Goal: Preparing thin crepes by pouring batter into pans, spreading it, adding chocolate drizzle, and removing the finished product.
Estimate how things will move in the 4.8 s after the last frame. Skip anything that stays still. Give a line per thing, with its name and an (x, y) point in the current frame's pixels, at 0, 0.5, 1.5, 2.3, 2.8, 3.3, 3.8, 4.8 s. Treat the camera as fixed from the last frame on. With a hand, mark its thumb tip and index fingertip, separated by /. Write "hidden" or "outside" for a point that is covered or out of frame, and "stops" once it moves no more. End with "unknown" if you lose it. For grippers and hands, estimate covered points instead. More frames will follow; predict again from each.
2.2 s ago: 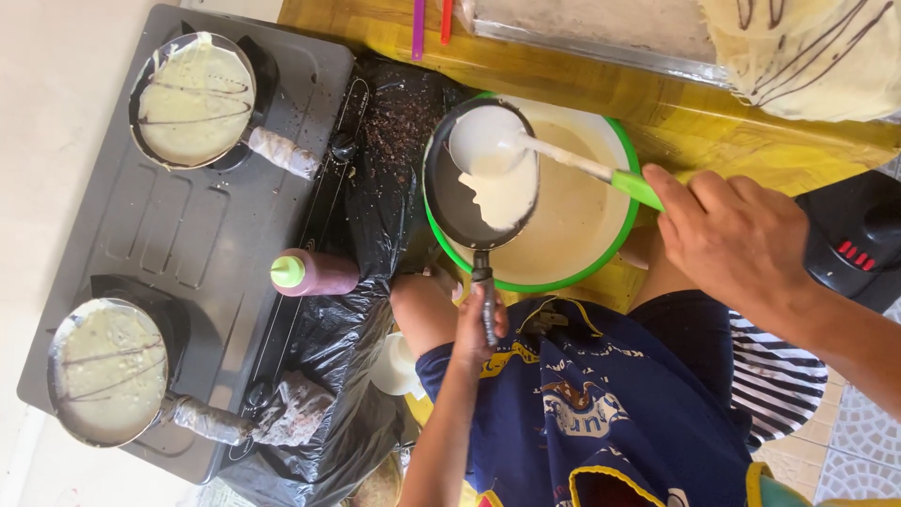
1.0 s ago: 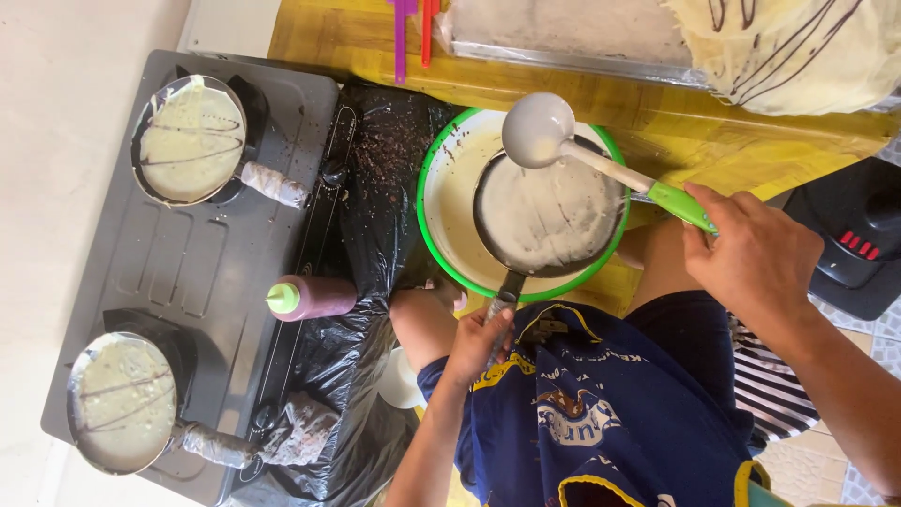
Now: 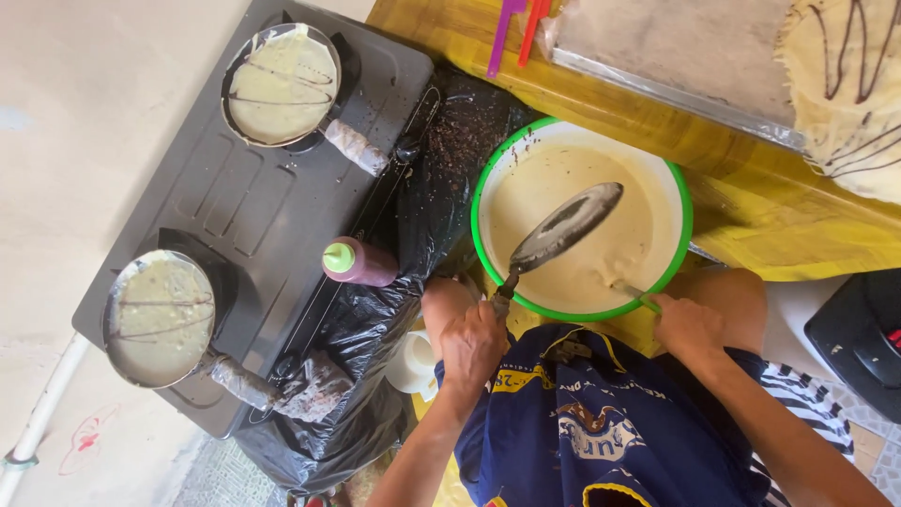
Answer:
small black frying pan with wrapped handle: (567, 227) (544, 219) (291, 92) stops
small black frying pan with wrapped handle: (282, 86) (282, 86) (552, 61) outside (773, 21) (308, 269) (352, 300) (553, 227)
ladle with green handle: (629, 290) (636, 295) (650, 306) stops
chocolate squeeze bottle with green cap: (360, 262) (360, 262) (360, 262) (360, 262) (360, 262) (407, 262) (460, 262) (682, 247)
left hand: (507, 311)/(489, 322) (511, 317)/(495, 323) (343, 158)/(361, 165) (518, 300)/(549, 318) (586, 286)/(588, 273) (422, 410)/(413, 393) (416, 422)/(415, 422) (524, 346)/(516, 353)
right hand: (664, 315)/(655, 300) (530, 226)/(515, 196) (660, 191)/(623, 185) outside (773, 210)/(797, 185) (442, 280)/(442, 257) (447, 281)/(462, 221) (632, 256)/(680, 216)

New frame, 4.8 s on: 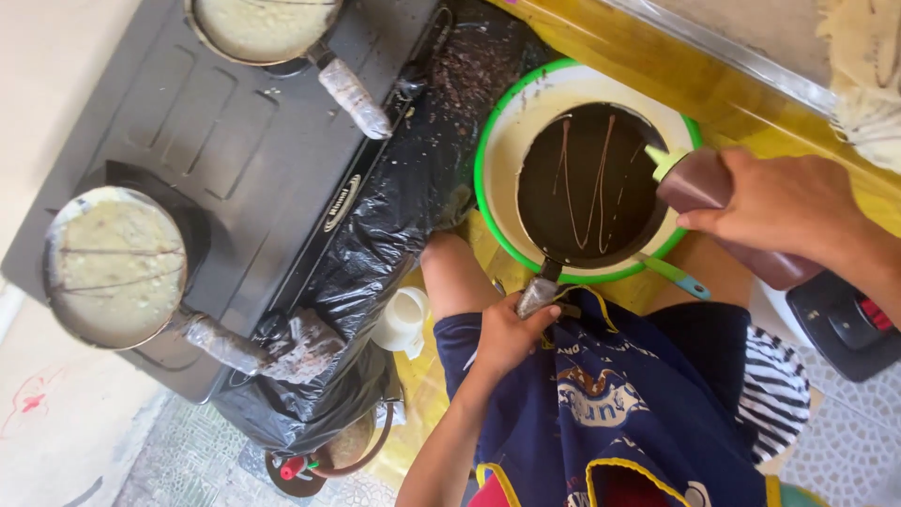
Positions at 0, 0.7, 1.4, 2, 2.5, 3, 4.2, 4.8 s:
small black frying pan with wrapped handle: (591, 186) (213, 240) (566, 174) (600, 161) (570, 161) (652, 134) (699, 170) (712, 158)
ladle with green handle: (659, 268) (659, 268) (691, 190) (665, 188) (676, 150) (692, 182) (732, 192) (656, 248)
chocolate squeeze bottle with green cap: (732, 214) (525, 213) (365, 212) stops
left hand: (550, 314)/(538, 320) (396, 401)/(380, 388) (503, 274)/(475, 293) (516, 238)/(503, 266) (498, 263)/(508, 281) (564, 238)/(568, 262) (574, 283)/(566, 290) (530, 259)/(509, 265)
right hand: (677, 222)/(727, 181) (407, 258)/(412, 187) (737, 207)/(737, 211) (757, 243)/(749, 205) (768, 217)/(765, 174) (802, 253)/(788, 206) (814, 275)/(824, 232) (692, 273)/(682, 267)

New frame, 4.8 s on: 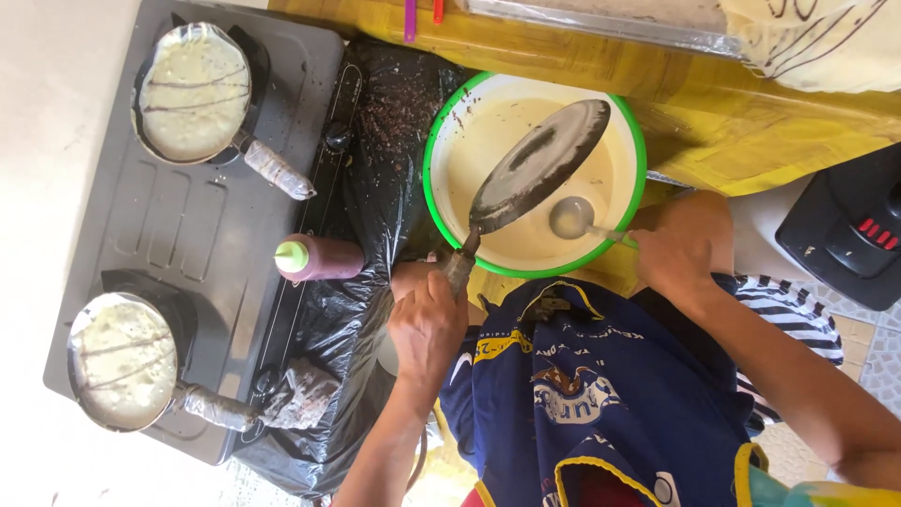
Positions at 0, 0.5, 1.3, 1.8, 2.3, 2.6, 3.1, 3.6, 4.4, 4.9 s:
small black frying pan with wrapped handle: (541, 166) (500, 188) (287, 187) (125, 336) (129, 356) stops
small black frying pan with wrapped handle: (122, 362) (122, 362) (1, 418) (282, 194) outside outside outside outside (236, 345) (340, 300)
ladle with green handle: (605, 232) (600, 234) (630, 249) (630, 249) (630, 249) (630, 249) (630, 249) (630, 249) (630, 249) hidden
chocolate squeeze bottle with green cap: (320, 258) (320, 258) (320, 258) (320, 258) (320, 258) (320, 258) (320, 258) (320, 258) (320, 258) (420, 255)
left hand: (461, 278)/(442, 289) (469, 286)/(454, 295) (315, 329)/(333, 332) (210, 378)/(233, 370) (379, 378)/(421, 384) (384, 366)/(418, 375) (404, 366)/(431, 374) (427, 354)/(451, 361) (418, 416)/(407, 401) (423, 410)/(429, 410)
right hand: (648, 249)/(641, 243) (635, 251)/(624, 234) (111, 461)/(141, 448) (447, 275)/(414, 277) (825, 175)/(843, 143) outside outside outside (408, 301)/(410, 278) (407, 282)/(408, 213)

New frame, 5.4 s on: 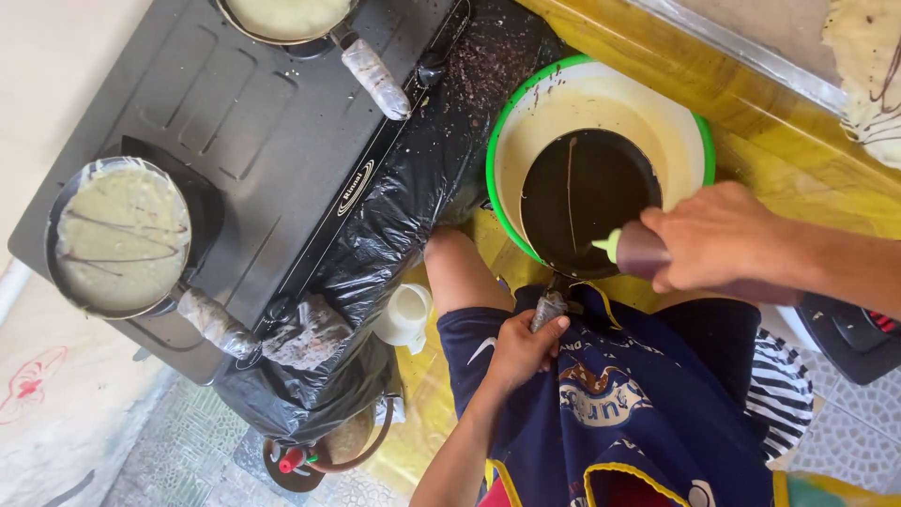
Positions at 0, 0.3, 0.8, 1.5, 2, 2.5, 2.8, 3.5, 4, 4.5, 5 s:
small black frying pan with wrapped handle: (590, 203) (571, 190) (122, 312) (554, 220) (550, 154) (597, 145) (572, 147) (651, 164) (681, 190) (619, 171) (621, 173)
ladle with green handle: hidden hidden hidden (661, 245) (726, 178) (712, 166) (736, 132) (729, 162) (791, 160) (776, 166) (653, 242)
chocolate squeeze bottle with green cap: (690, 262) (712, 257) (390, 204) stops
left hand: (561, 321)/(554, 334) (547, 316)/(542, 329) (353, 415)/(343, 409) (522, 328)/(514, 345) (502, 243)/(477, 240) (543, 221)/(533, 251) (515, 239)/(524, 263) (584, 231)/(578, 262) (603, 293)/(590, 307) (562, 267)/(538, 271) (538, 251)/(517, 263)
right hand: (657, 273)/(668, 217) (660, 260)/(684, 213) (396, 238)/(390, 177) (677, 264)/(695, 273) (801, 208)/(796, 186) (793, 218)/(788, 186) (811, 195)/(809, 159) (814, 235)/(816, 194) (853, 249)/(866, 207) (834, 235)/(852, 201) (689, 270)/(687, 275)

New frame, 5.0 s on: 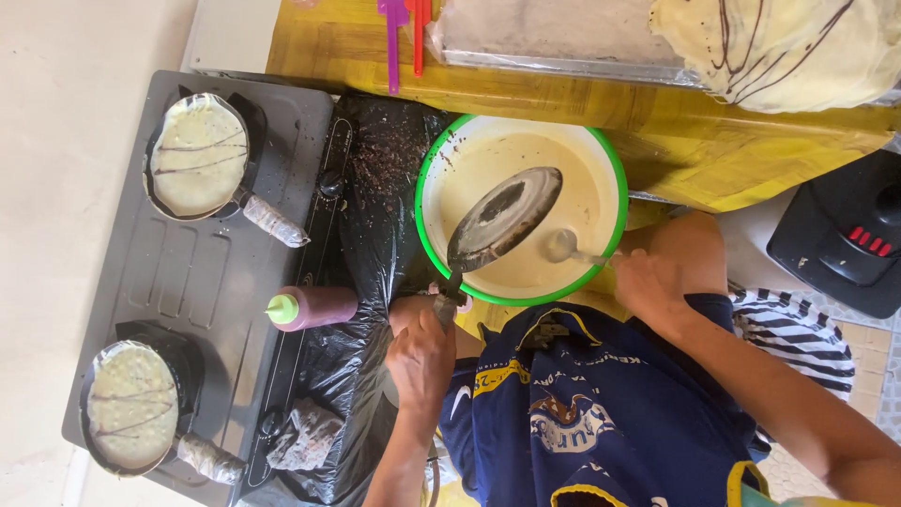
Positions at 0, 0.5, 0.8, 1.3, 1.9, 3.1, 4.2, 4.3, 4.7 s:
small black frying pan with wrapped handle: (198, 156) (198, 156) (198, 156) (154, 112) (563, 149) (484, 94) (409, 291) (459, 259) (514, 235)
small black frying pan with wrapped handle: (505, 218) (500, 225) (491, 238) (286, 159) (207, 158) stops
ladle with green handle: (584, 256) (599, 268) (601, 272) (605, 280) stops
chocolate squeeze bottle with green cap: (313, 307) (313, 307) (313, 307) (313, 307) (313, 307) (313, 307) (504, 305) (544, 290) (600, 237)
left hand: (451, 312)/(434, 331) (454, 317)/(442, 331) (503, 337)/(503, 352) (347, 255)/(368, 270) (246, 266)/(303, 207) (570, 297)/(542, 257) (444, 397)/(448, 405) (476, 371)/(475, 386) (511, 343)/(509, 355)
right hand: (627, 273)/(630, 277) (626, 288)/(619, 271) (408, 251)/(399, 226) (263, 179)/(254, 194) (681, 262)/(631, 247) (602, 243)/(595, 267) (497, 331)/(491, 272) (535, 314)/(525, 259) (592, 258)/(605, 207)

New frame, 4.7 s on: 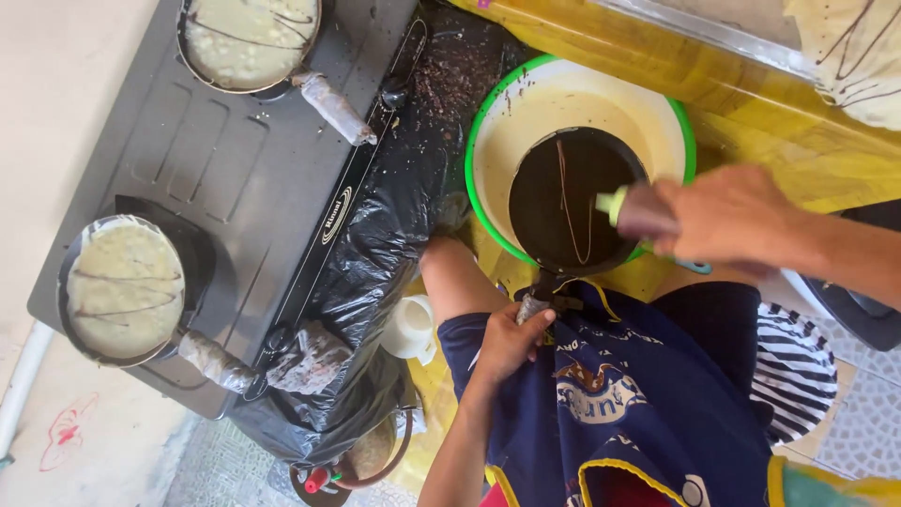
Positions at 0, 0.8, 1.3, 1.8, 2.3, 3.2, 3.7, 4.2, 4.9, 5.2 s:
small black frying pan with wrapped handle: (579, 201) (97, 273) (505, 216) (521, 178) (562, 158) (543, 117) (610, 186) (620, 174) (600, 143) (567, 176)
ladle with green handle: (690, 263) (690, 263) (632, 243) (696, 178) (668, 168) (680, 172) (697, 171) (751, 129) (664, 223) (630, 236)
chocolate squeeze bottle with green cap: (676, 221) (355, 233) (349, 228) stops
left hand: (548, 312)/(540, 324) (374, 390)/(358, 387) (494, 327)/(486, 339) (489, 274)/(469, 284) (505, 233)/(502, 258) (543, 255)/(547, 263) (562, 263)/(549, 286) (568, 296)/(563, 306) (505, 260)/(490, 273) (501, 270)/(494, 278)
right hand: (659, 242)/(684, 192) (365, 265)/(350, 211) (638, 256)/(642, 241) (735, 185)/(739, 188) (743, 210)/(720, 179) (791, 229)/(746, 191) (749, 239)/(738, 191) (792, 220)/(779, 171) (680, 252)/(670, 244) (656, 259)/(640, 242)

